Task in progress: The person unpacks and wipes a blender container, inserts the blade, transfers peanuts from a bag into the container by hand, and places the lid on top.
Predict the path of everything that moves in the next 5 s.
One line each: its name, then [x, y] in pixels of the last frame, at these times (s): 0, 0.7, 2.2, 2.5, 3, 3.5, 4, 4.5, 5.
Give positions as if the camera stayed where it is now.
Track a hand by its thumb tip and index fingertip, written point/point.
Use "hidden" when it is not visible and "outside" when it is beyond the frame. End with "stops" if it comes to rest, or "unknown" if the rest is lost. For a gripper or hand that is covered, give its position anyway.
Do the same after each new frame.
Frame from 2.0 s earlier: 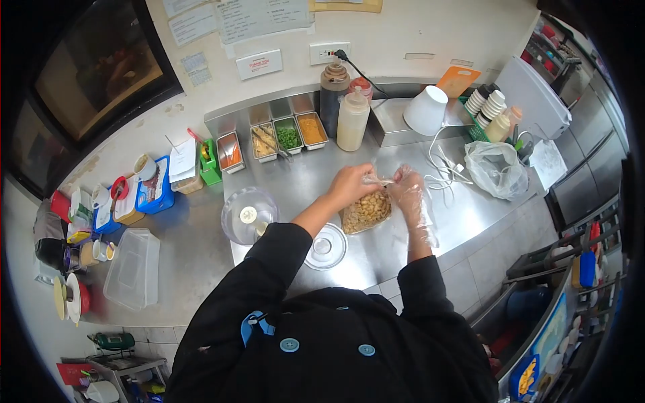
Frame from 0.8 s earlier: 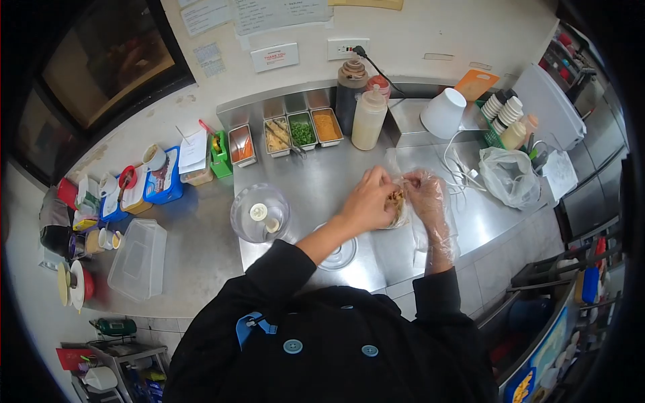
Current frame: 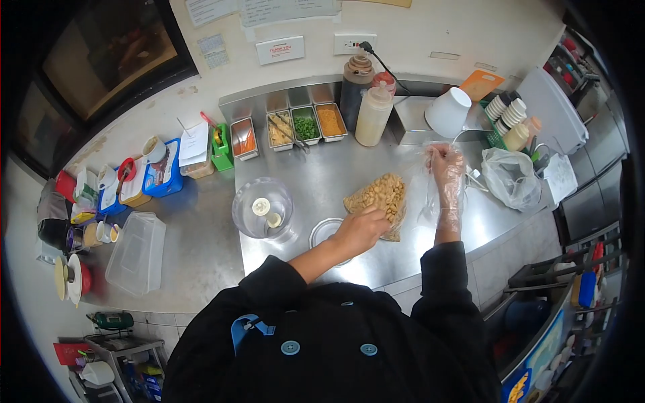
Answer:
knotted scrap of clear plastic: [426, 150] [421, 157] [431, 187] stops
handful of peanuts: hidden hidden [392, 190] [399, 182] [274, 191] [268, 224] stops
left hand: [385, 230]/[387, 227] [378, 188]/[379, 175] [363, 205]/[369, 183] [362, 209]/[366, 184] [237, 197]/[243, 189] [234, 204]/[242, 194] [243, 239]/[232, 226] [311, 287]/[316, 279] [322, 303]/[325, 296]
right hand: [429, 149]/[428, 149] [431, 155]/[428, 158] [386, 198]/[380, 191] [388, 191]/[386, 186] [258, 205]/[258, 200] [256, 232]/[248, 227] [262, 225]/[256, 218] [345, 227]/[340, 221] [385, 256]/[384, 252]

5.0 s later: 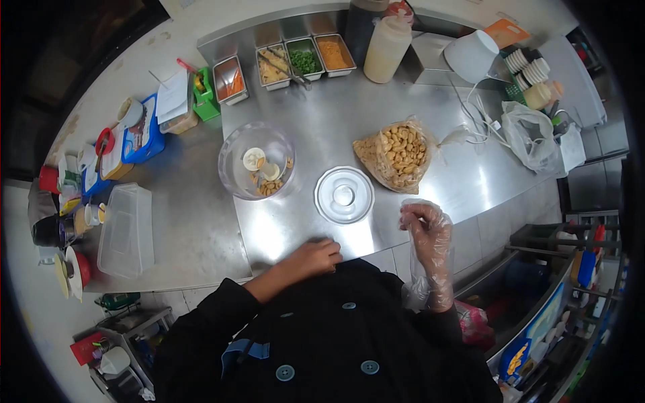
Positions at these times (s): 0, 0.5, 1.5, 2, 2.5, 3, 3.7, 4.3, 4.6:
handful of peanuts: hidden hidden [421, 128] [260, 144] [255, 184] [255, 184] hidden hidden hidden
left hand: [333, 268]/[336, 260] [332, 264]/[333, 262] [299, 138]/[302, 128] [219, 146]/[223, 138] [251, 180]/[247, 180] [236, 174]/[228, 164] [346, 149]/[353, 137] [258, 172]/[256, 157] [348, 171]/[349, 157]
right hand: [409, 216]/[407, 212] [400, 154]/[392, 133] [412, 133]/[410, 129] [250, 159]/[249, 154] [264, 156]/[253, 146] [269, 153]/[248, 131] [365, 114]/[365, 107] [286, 136]/[283, 125] [409, 117]/[403, 110]

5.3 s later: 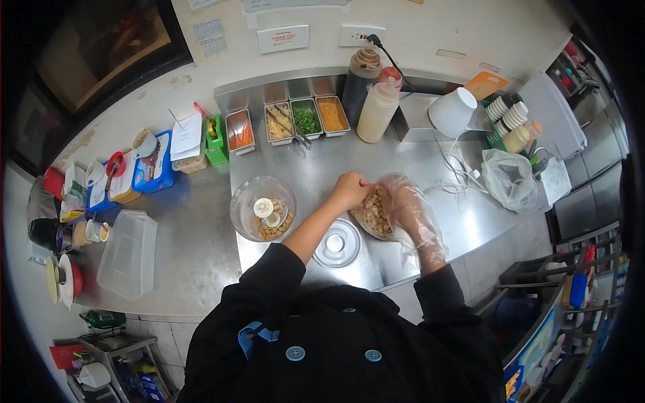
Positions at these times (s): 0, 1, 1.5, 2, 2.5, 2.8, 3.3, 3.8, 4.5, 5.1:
handful of peanuts: hidden hidden [407, 186] [410, 181] [316, 176] [284, 180] [275, 200] [267, 220] hidden hidden
left hand: [370, 187]/[367, 192] [375, 176]/[372, 179] [381, 180]/[379, 182] [378, 182]/[375, 183] [269, 168]/[282, 155] [246, 183]/[265, 183] [244, 187]/[262, 176] [240, 188]/[260, 177] [271, 192]/[276, 191] [371, 198]/[373, 192]
right hand: [388, 195]/[385, 186] [379, 190]/[381, 187] [412, 164]/[406, 173] [418, 162]/[412, 171] [324, 150]/[319, 163] [294, 149]/[284, 168] [282, 172]/[274, 190] [285, 182]/[268, 188] [330, 173]/[318, 168] [411, 213]/[408, 213]

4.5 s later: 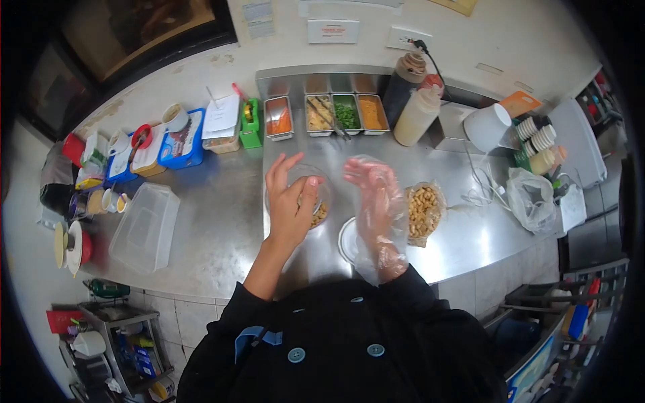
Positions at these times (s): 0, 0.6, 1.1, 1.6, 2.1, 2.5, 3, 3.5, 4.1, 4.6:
clear plastic bag of peanuts: [422, 211] [425, 214] [417, 222] [418, 221] [423, 216] [408, 215] stops
handful of peanuts: hidden hidden hidden hidden [431, 198] [411, 177] [309, 192] [312, 208] hidden hidden
left hand: [318, 182]/[321, 182] [408, 201]/[410, 194] [402, 198]/[412, 190] [406, 196]/[417, 183] [407, 198]/[416, 182] [379, 168]/[380, 150] [281, 179]/[296, 160] [284, 179]/[297, 162] [281, 196]/[298, 186] [284, 184]/[298, 180]
right hand: [379, 171]/[367, 164] [442, 220]/[440, 220] [411, 203]/[410, 197] [408, 202]/[410, 197] [437, 178]/[432, 189] [418, 147]/[416, 163] [314, 165]/[311, 177] [327, 170]/[319, 179] [325, 202]/[311, 197] [364, 207]/[353, 196]

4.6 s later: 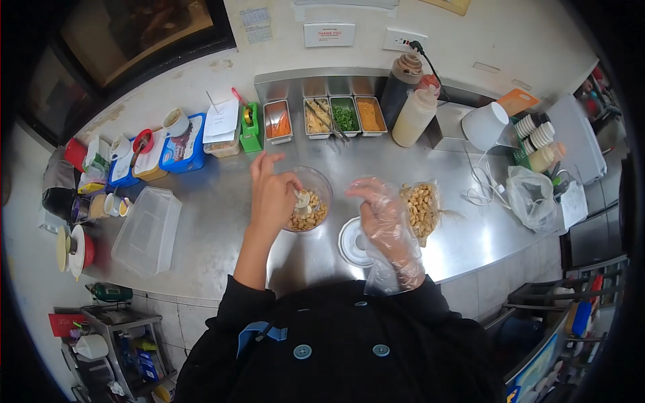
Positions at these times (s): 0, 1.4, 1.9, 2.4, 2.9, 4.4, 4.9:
handful of peanuts: hidden hidden hidden [424, 209] [431, 208] [315, 206] hidden
left hand: [283, 186]/[297, 182] [402, 218]/[415, 207] [402, 210]/[411, 193] [403, 210]/[412, 192] [403, 205]/[408, 186] [285, 172]/[287, 155] [284, 164]/[286, 152]
right hand: [362, 207]/[350, 196] [422, 214]/[422, 207] [402, 215]/[407, 201] [422, 195]/[415, 195] [437, 192]/[433, 194] [333, 173]/[315, 179] [319, 170]/[311, 178]

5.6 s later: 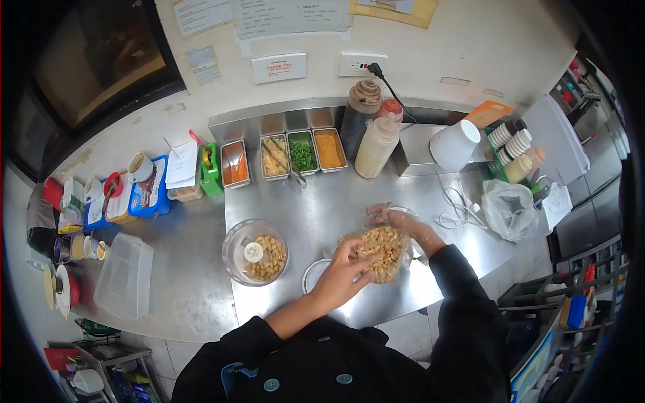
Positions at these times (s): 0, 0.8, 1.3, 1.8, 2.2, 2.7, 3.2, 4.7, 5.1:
clear plastic bag of peanuts: [382, 252] [378, 254] [374, 258] [380, 265] [380, 257] [374, 264] [372, 263] [359, 273] [359, 273]
handful of peanuts: hidden hidden hidden hidden hidden hidden [372, 248] [260, 238] [265, 244]
single peanut: [370, 219] [371, 215] [336, 199] hidden hidden hidden hidden hidden hidden
left hand: [371, 274]/[378, 254] [367, 274]/[371, 262] [366, 274]/[370, 263] [364, 263]/[365, 256] [356, 263]/[367, 251] [361, 265]/[372, 240] [364, 266]/[371, 241] [238, 222]/[257, 208] [240, 225]/[255, 211]
right hand: [378, 230]/[368, 221] [373, 221]/[368, 215] [342, 212]/[338, 206] [370, 240]/[367, 237] [407, 262]/[404, 262] [380, 254]/[375, 250] [369, 254]/[369, 240] [264, 214]/[259, 221] [266, 227]/[256, 233]

